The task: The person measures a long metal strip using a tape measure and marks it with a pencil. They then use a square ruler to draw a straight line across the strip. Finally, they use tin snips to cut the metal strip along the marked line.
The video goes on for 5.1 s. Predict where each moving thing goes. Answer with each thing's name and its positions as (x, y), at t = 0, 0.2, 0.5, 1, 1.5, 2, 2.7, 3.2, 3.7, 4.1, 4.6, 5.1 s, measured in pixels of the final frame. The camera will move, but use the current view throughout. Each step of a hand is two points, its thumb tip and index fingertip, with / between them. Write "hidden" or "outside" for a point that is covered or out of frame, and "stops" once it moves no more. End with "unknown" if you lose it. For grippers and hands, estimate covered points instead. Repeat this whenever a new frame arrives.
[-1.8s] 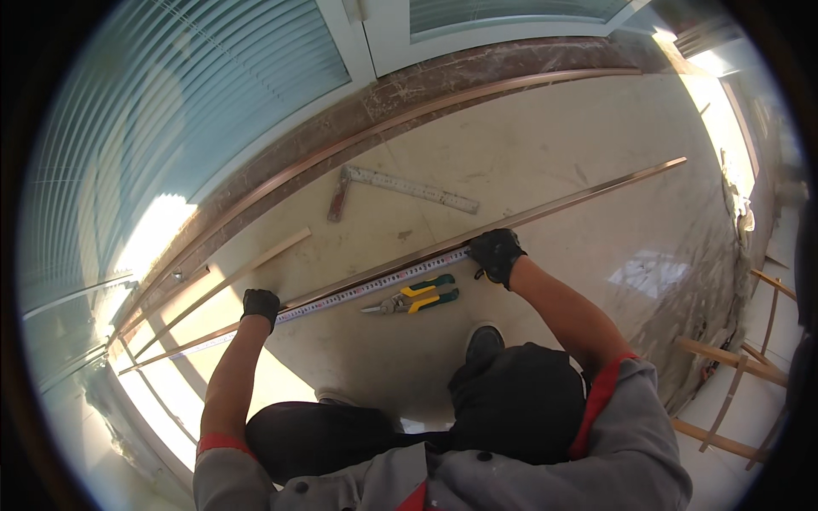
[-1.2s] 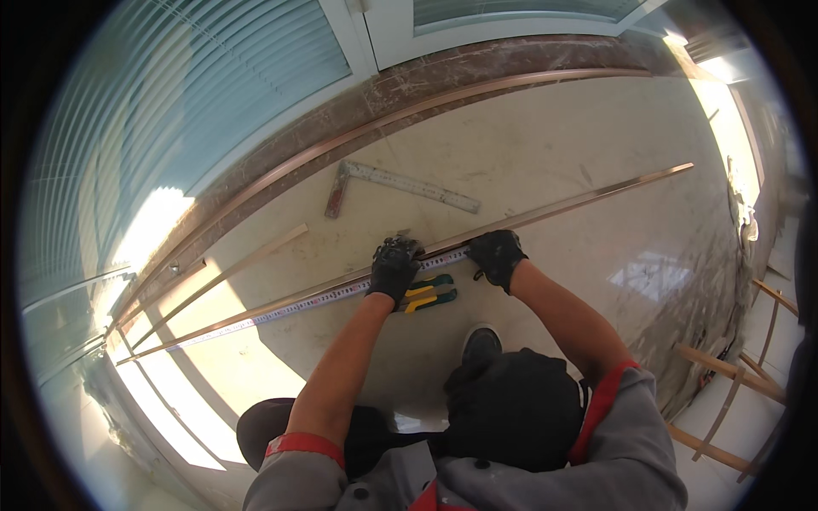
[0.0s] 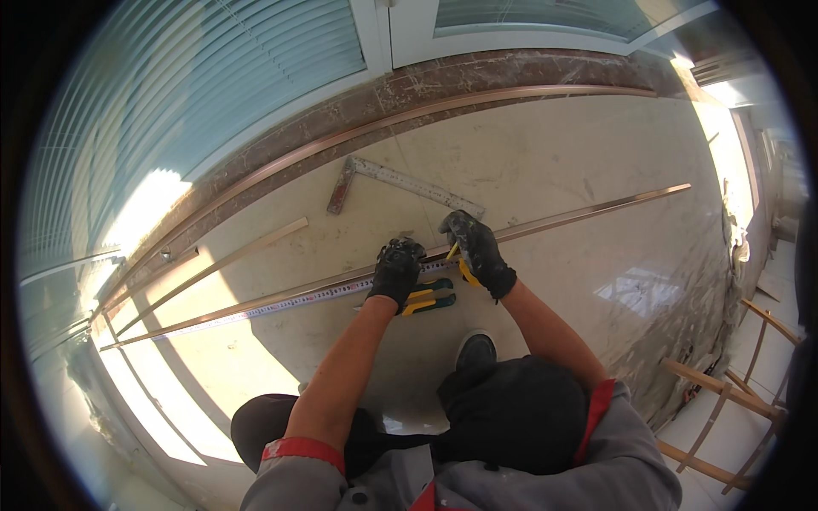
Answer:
short yellow pencil: (452, 250) (438, 257) (442, 262) (442, 262) (441, 261) (441, 262) (442, 261) (442, 263) (460, 242) stops
right hand: (449, 232)/(443, 227) (441, 255)/(438, 244) (433, 270)/(434, 259) (436, 271)/(434, 260) (433, 271)/(433, 256) (434, 268)/(435, 255) (433, 268)/(432, 259) (436, 269)/(434, 257) (453, 269)/(456, 252) (455, 262)/(463, 248) stops

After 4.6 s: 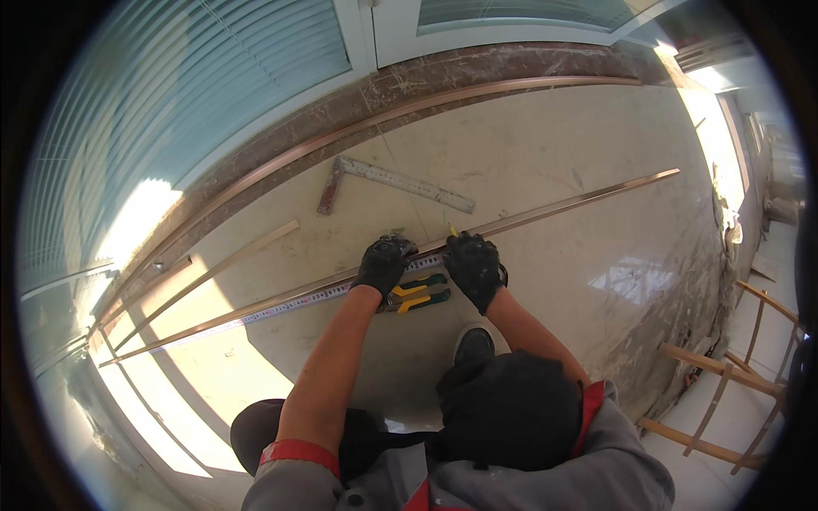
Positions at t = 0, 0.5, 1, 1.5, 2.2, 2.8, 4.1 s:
yellow tape measure: (460, 258) (459, 258) (461, 258) (461, 264) (462, 266) (469, 323) (539, 299)
short yellow pencil: (454, 233) (453, 232) (454, 232) (450, 243) (454, 241) (444, 311) (464, 201)
left hand: (407, 260)/(410, 250) (395, 256)/(405, 237) (397, 260)/(402, 242) (389, 263)/(398, 250) (396, 263)/(401, 251) (395, 265)/(400, 253) (381, 262)/(385, 252)
right hand: (448, 258)/(454, 245) (448, 257)/(454, 245) (448, 257)/(453, 245) (453, 262)/(456, 255) (451, 263)/(455, 254) (457, 326)/(459, 321) (459, 228)/(459, 208)

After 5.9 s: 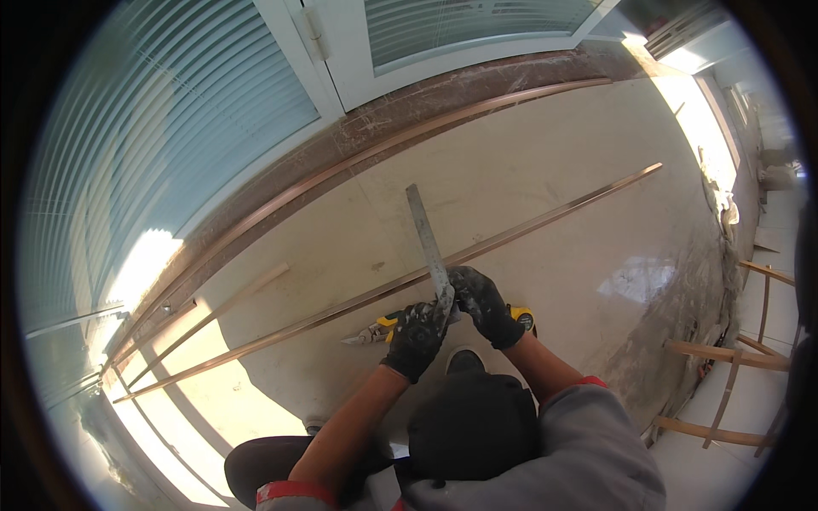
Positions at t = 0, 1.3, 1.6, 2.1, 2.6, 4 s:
long copper-colored metal strip: (406, 280) (410, 278) (389, 279) (390, 272) stops
metal square ruler: (433, 259) (501, 302) (499, 289) (464, 280) (382, 255) (377, 247)
left hand: (438, 321)/(434, 294) (371, 297)/(374, 287) (358, 302)/(358, 293) (367, 290)/(365, 280) (372, 288)/(374, 280) (384, 301)/(390, 279)
right hand: (460, 275)/(450, 274) (512, 322)/(506, 328) (511, 317)/(507, 327) (467, 299)/(466, 299) (437, 261)/(440, 260) (433, 255)/(434, 258)

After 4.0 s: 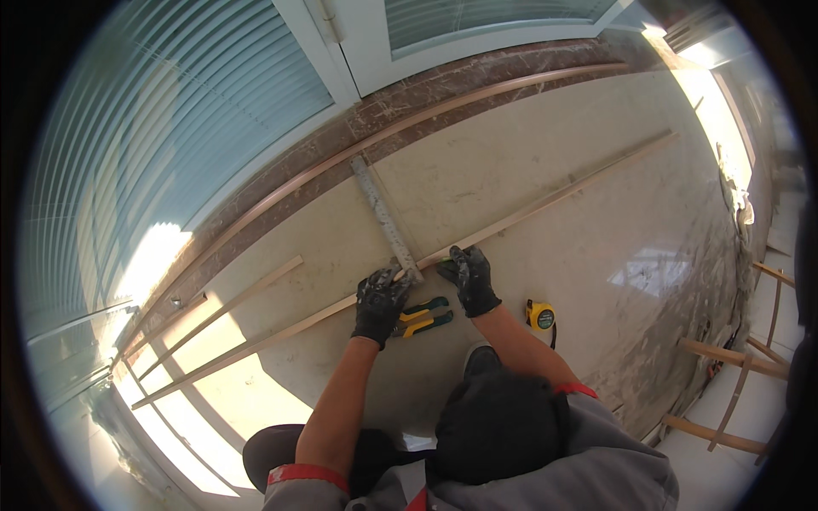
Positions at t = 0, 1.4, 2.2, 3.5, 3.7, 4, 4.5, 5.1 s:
short yellow pencil: (463, 259) (471, 263) (441, 279) (439, 289) (433, 278) (440, 285) (439, 281) (482, 256)
right hand: (454, 248)/(455, 250) (467, 263)/(469, 259) (433, 281)/(431, 266) (431, 289)/(426, 273) (428, 282)/(422, 268) (432, 288)/(427, 272) (431, 285)/(428, 267) (473, 257)/(465, 257)

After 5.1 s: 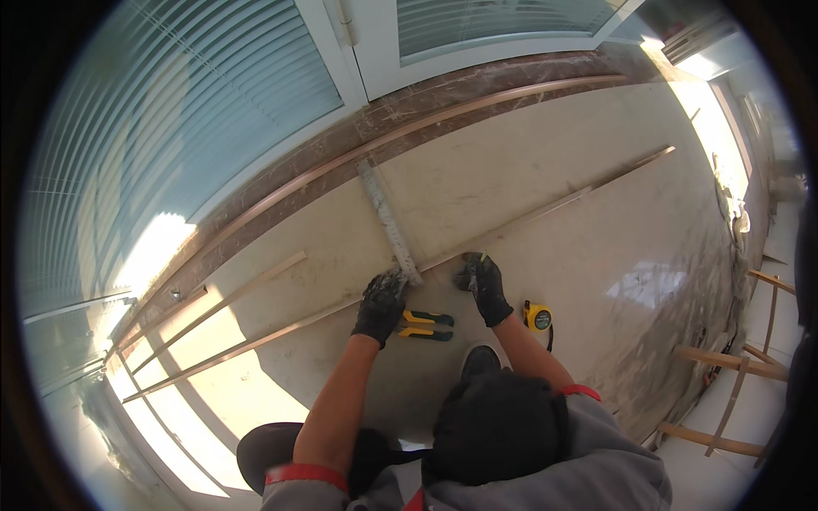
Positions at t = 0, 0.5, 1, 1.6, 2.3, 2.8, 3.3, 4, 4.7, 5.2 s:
long copper-colored metal strip: (414, 271) (423, 279) (420, 264) (420, 264) (420, 261) (401, 270) (376, 294) (365, 305) (388, 296) (385, 298)
short yellow pencil: (482, 258) (458, 252) (488, 255) (521, 245) (504, 241) (475, 251) (457, 262) (430, 280) (436, 279) (441, 278)
metal square ruler: (395, 238) (403, 236) (366, 236) (377, 227) (364, 211) (364, 211) (364, 211) (364, 211) (372, 228) (340, 278)
left hand: (403, 292)/(402, 277) (359, 285)/(370, 272) (309, 277)/(333, 262) (332, 263)/(345, 255) (343, 298)/(339, 272) (346, 306)/(349, 291) (313, 331)/(314, 322) (313, 333)/(313, 327) (344, 266)/(346, 237) (292, 291)/(310, 275)
right hand: (473, 258)/(465, 258) (454, 256)/(461, 244) (475, 252)/(475, 250) (510, 246)/(505, 247) (493, 241)/(490, 250) (482, 249)/(475, 250) (446, 277)/(442, 261) (441, 279)/(432, 265) (441, 282)/(438, 267) (438, 281)/(441, 270)

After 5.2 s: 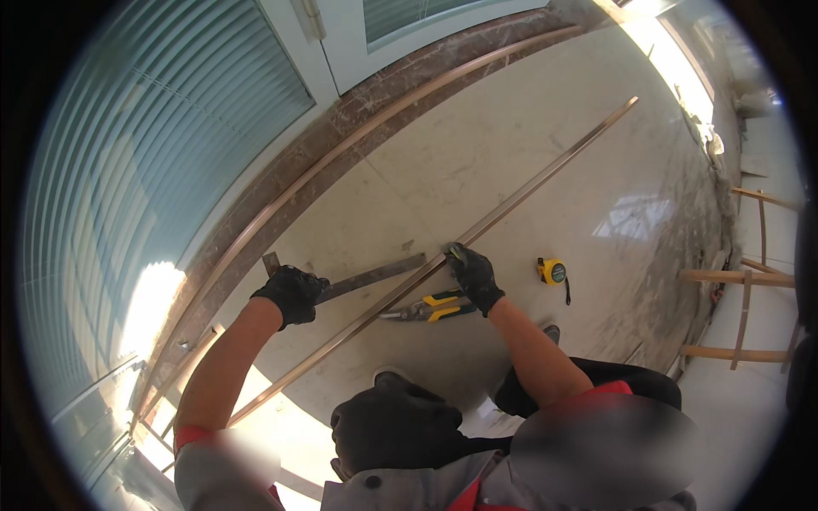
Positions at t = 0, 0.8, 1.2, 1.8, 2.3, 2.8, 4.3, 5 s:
long copper-colored metal strip: (403, 289) (419, 276) (440, 259) (440, 241) (431, 240) (408, 267) (376, 274) (380, 276)
short yellow pencil: (451, 255) (480, 247) (482, 243) hidden hidden hidden hidden hidden
metal square ruler: (355, 281) (366, 258) (469, 238) (521, 270) (515, 265) (506, 267) (367, 313) (346, 345)
left hand: (308, 307)/(320, 286) (342, 310)/(336, 290) (434, 300)/(421, 271) (383, 291)/(382, 285) (386, 294)/(384, 278) (385, 302)/(375, 286) (357, 370)/(358, 358) (268, 369)/(265, 357)
right hand: (450, 259)/(449, 247) (463, 251)/(458, 245) (470, 244)/(464, 244) (522, 275)/(522, 282) (514, 272)/(513, 279) (511, 267)/(507, 274) (431, 215)/(433, 225) (434, 222)/(436, 230)

